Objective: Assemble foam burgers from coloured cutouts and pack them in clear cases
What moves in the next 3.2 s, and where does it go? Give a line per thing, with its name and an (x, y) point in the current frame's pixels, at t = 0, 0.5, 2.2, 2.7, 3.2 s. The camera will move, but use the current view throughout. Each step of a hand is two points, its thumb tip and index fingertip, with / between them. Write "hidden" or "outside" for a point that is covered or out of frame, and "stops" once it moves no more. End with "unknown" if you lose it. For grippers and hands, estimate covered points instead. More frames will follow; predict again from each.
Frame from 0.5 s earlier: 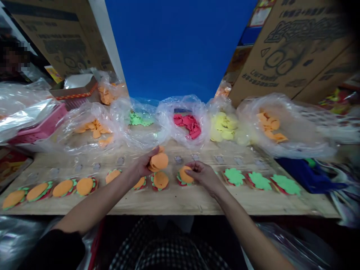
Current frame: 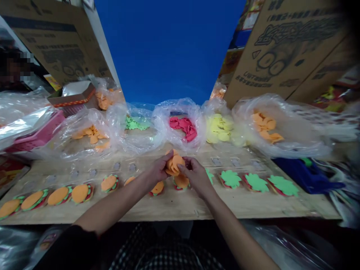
bunch of orange foam bun cutouts: (175, 164) (182, 165) hidden (230, 174) (230, 169)
orange foam bun cutout: hidden hidden (250, 165) (250, 180) (250, 180)
left hand: (173, 152)/(179, 157) (181, 154)/(185, 159) unknown
right hand: (181, 165)/(182, 160) (219, 171)/(215, 167) (248, 169)/(246, 168) (254, 171)/(247, 166) (275, 181)/(268, 176)

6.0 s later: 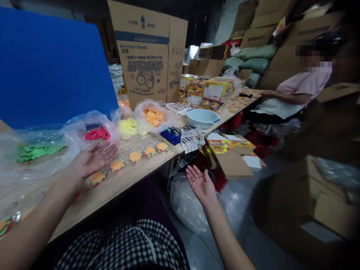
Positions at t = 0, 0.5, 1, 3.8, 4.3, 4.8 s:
left hand: (107, 142)/(116, 143) (147, 140)/(152, 142) (178, 112)/(180, 112) unknown
right hand: (213, 171)/(202, 168) (239, 194)/(231, 192) (208, 111)/(212, 110) (208, 109)/(206, 109) unknown

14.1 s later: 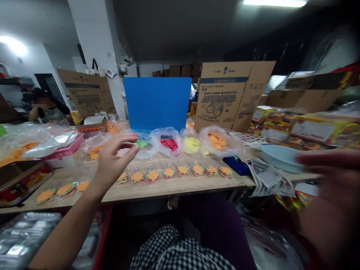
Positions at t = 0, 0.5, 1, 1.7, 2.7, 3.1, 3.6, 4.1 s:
foam burger in clear case: (169, 173) (169, 173) (169, 173) (173, 174) (186, 176) (194, 179) (196, 177) (195, 174)

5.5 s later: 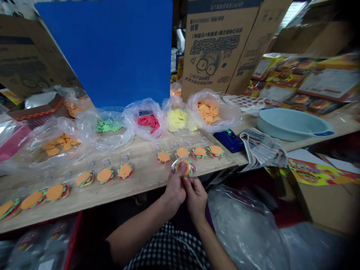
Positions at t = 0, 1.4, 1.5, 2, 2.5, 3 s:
foam burger in clear case: (183, 169) (198, 250) (199, 256) (199, 263) (197, 253) (198, 247)
left hand: (186, 165)/(183, 165) (201, 264)/(204, 242) (201, 250)/(206, 243) (204, 249)/(204, 254) (196, 240)/(198, 239) (199, 257)/(201, 233)
right hand: (186, 181)/(185, 184) (203, 249)/(206, 259) (204, 252)/(208, 263) (206, 263)/outside (207, 255)/(212, 264) (209, 240)/(212, 252)

